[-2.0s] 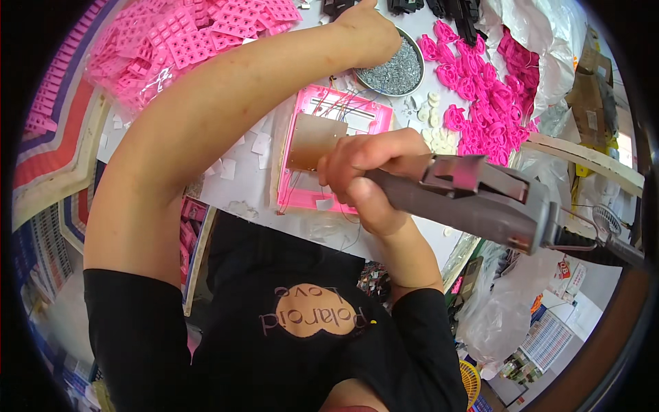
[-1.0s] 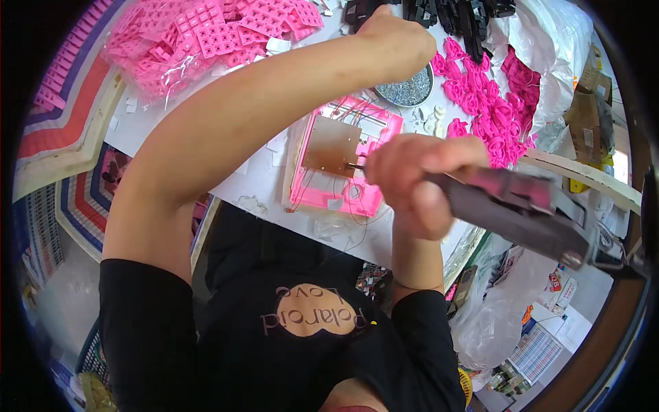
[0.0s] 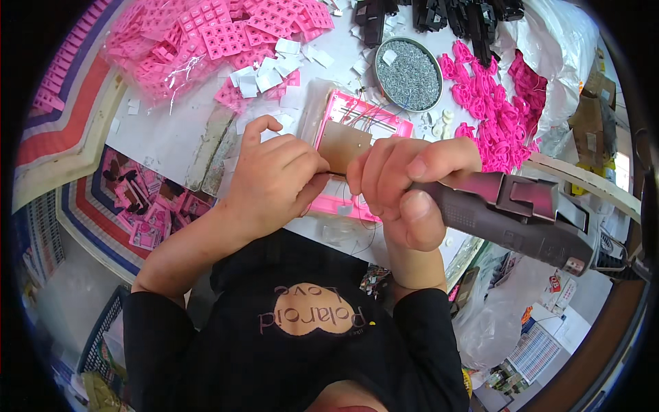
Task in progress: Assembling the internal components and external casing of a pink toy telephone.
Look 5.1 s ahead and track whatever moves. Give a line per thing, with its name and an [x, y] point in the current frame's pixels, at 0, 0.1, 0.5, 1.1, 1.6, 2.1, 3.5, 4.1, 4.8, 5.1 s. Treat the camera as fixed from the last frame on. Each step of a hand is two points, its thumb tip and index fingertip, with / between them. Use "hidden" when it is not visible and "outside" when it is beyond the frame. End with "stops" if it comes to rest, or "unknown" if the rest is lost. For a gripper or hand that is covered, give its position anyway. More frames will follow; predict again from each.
gray electric screwdriver: [489, 214] [490, 211] [461, 144] [502, 125] [576, 142] stops
left hand: [319, 176]/[317, 171] [320, 176]/[318, 167] [323, 203]/[324, 178] [337, 221]/[346, 208] [318, 174]/[323, 166] [323, 178]/[322, 173] [318, 180]/[318, 176] [329, 190]/[332, 182] [326, 179]/[330, 170] [322, 186]/[330, 176]
right hand: [409, 197]/[422, 155] [404, 188]/[419, 148] [351, 120]/[374, 103] [410, 116]/[453, 71] [341, 176]/[342, 167] [339, 180]/[342, 172] [342, 178]/[348, 169] [350, 192]/[352, 180] [337, 201]/[335, 190] [334, 200]/[331, 187]

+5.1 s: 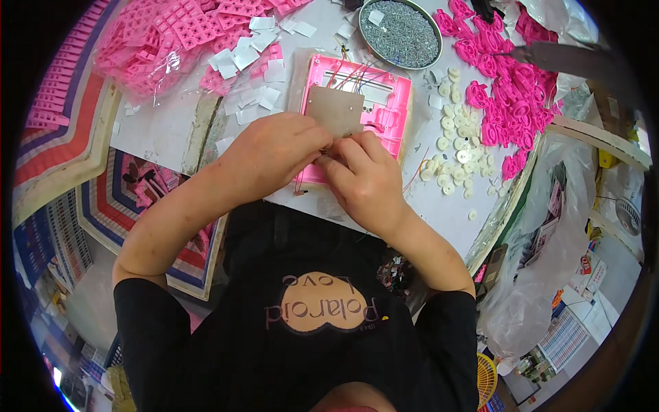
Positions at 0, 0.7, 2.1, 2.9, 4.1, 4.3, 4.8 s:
left hand: [315, 156]/[322, 145] [284, 167]/[277, 152] [288, 147]/[281, 153] [288, 144]/[282, 153] [335, 159]/[332, 157] [313, 152]/[305, 127] [306, 148]/[300, 118]
right hand: [331, 171]/[326, 157] [339, 185]/[328, 161] [341, 170]/[335, 154] [323, 178]/[320, 153] [346, 162]/[347, 144] [368, 142]/[366, 131] [372, 191]/[379, 188]

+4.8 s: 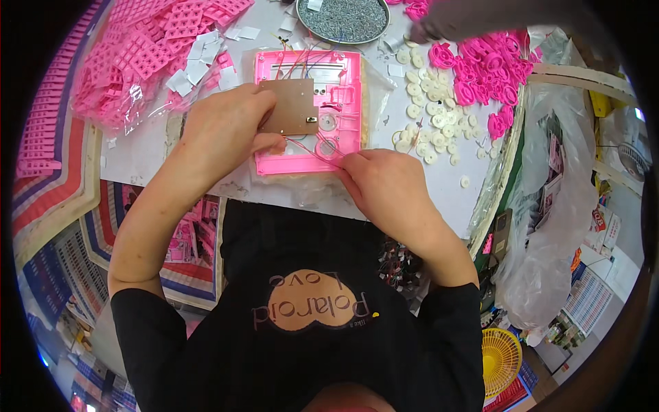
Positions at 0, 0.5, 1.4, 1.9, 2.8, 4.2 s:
left hand: [272, 143]/[260, 116] [303, 178]/[302, 153] [304, 193]/[334, 170] [271, 101]/[278, 89] [292, 63]/[284, 60] [293, 67]/[290, 63]
right hand: [345, 174]/[353, 169] [348, 172]/[356, 166] [363, 195]/[357, 175] [300, 76]/[322, 75] [292, 115]/[280, 100] [334, 98]/[333, 91]

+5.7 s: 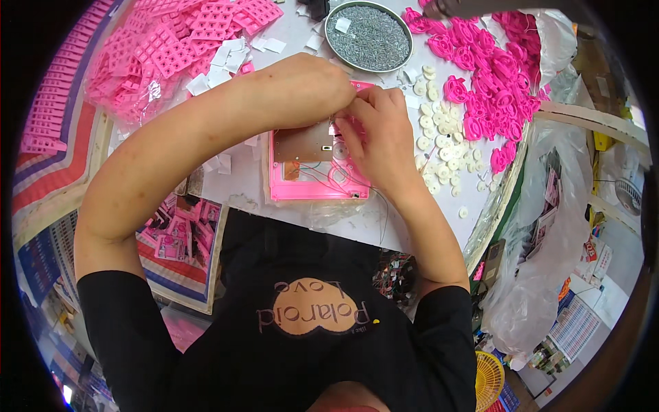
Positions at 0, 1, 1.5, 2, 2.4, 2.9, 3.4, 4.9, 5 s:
left hand: [321, 103]/[321, 99] [310, 53]/[299, 40] [305, 78]/[303, 70] [311, 82]/[308, 79] [313, 104]/[311, 99] [307, 114]/[308, 110] [296, 109]/[293, 105] [300, 136]/[313, 119] [301, 139]/[315, 120]
right hand: [346, 121]/[346, 114] [342, 145]/[338, 120] [318, 79]/[333, 79] [325, 89]/[326, 78] [330, 135]/[327, 87] [384, 124]/[386, 88] outside [346, 149]/[334, 124] [347, 151]/[333, 125]

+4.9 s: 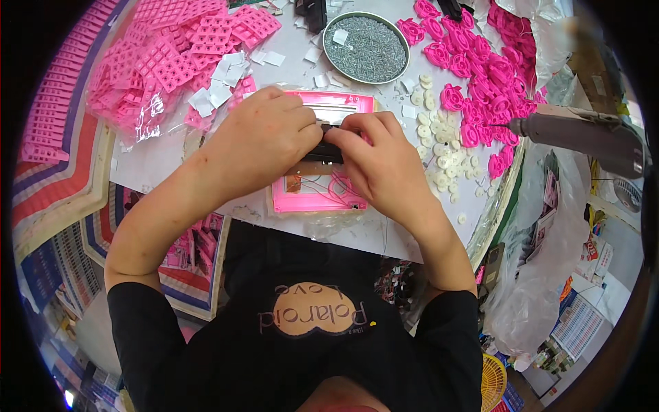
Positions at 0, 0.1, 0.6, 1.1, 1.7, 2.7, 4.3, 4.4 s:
gray electric screwdriver: [582, 136] [582, 136] [582, 136] [582, 136] [533, 86] [493, 179] [532, 63] [532, 63]
black plastic telephone component: [329, 147] [329, 146] [324, 145] [325, 143] [325, 143] [323, 145] [329, 112] [327, 113]
left hand: [301, 149]/[314, 132] [303, 152]/[316, 133] [317, 133]/[311, 125] [331, 91]/[325, 80] [369, 58]/[362, 51] [315, 166]/[313, 134] [307, 149]/[285, 98] [304, 150]/[283, 100]
right hand: [346, 160]/[334, 137] [347, 163]/[333, 137] [348, 170]/[335, 139] [492, 140]/[530, 113] [478, 65]/[475, 30] [384, 153]/[399, 98] [340, 126]/[340, 103] [337, 115]/[341, 102]

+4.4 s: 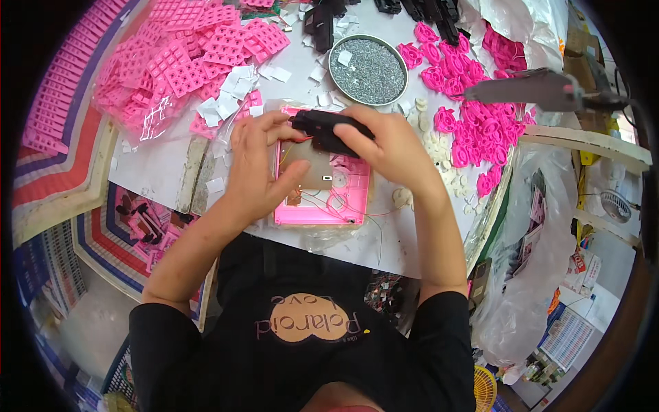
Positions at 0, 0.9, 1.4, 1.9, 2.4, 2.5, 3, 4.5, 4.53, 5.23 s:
gray electric screwdriver: [525, 91] [525, 91] [497, 94] [498, 95] [525, 184] [523, 202] [510, 209] [575, 115] stops
pink toy telephone casing with circuit board: [323, 168] [323, 168] [323, 168] [323, 168] [323, 168] [323, 168] [323, 168] [201, 216] [173, 234] hidden
black plastic telephone component: [331, 132] [330, 128] [350, 125] [350, 125] [350, 125] [350, 125] [350, 125] [182, 185] [153, 208] hidden
left hand: [307, 166]/[291, 117] [308, 160]/[312, 124] [377, 82]/[374, 76] [364, 66]/[351, 61] [356, 147]/[358, 144] [348, 163]/[351, 159] [340, 172]/[341, 166] [155, 214]/[167, 156] [133, 228]/[144, 172] [236, 125]/[242, 104]
right hand: [340, 135]/[343, 122] [353, 168]/[355, 140] [461, 62]/[459, 17] [447, 76]/[458, 61] [490, 157]/[495, 116] [495, 188]/[501, 141] [451, 195]/[460, 155] [458, 120]/[462, 110] [455, 115]/[459, 107] [346, 172]/[352, 173]

